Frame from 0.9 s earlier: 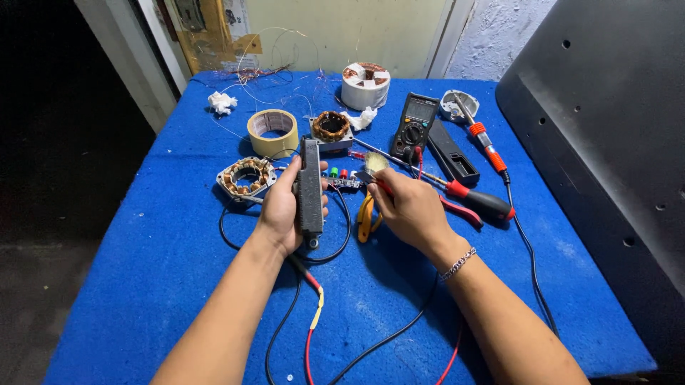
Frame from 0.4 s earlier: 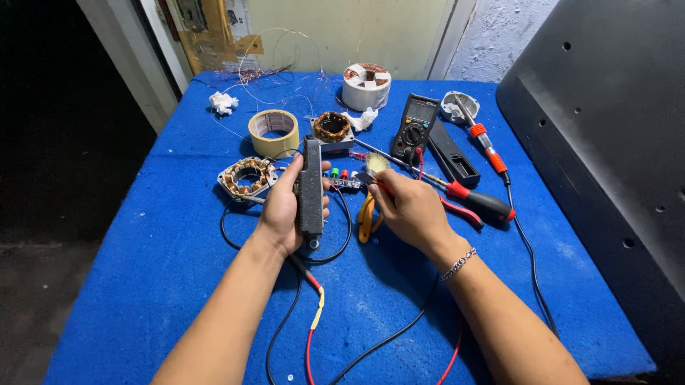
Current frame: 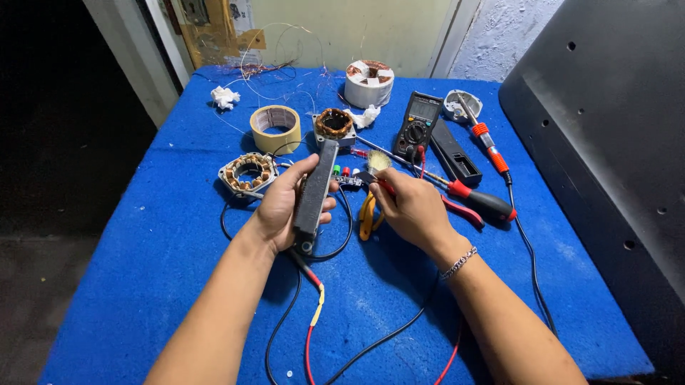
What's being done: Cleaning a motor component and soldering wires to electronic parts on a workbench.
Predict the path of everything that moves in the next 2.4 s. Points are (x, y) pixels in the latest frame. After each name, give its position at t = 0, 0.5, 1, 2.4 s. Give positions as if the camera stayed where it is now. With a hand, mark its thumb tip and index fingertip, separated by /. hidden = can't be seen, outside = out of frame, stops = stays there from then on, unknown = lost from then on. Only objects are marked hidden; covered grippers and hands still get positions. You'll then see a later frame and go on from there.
left hand: (312, 150)/(330, 170) (321, 160)/(329, 184) (327, 161)/(334, 190) (320, 158)/(329, 188)

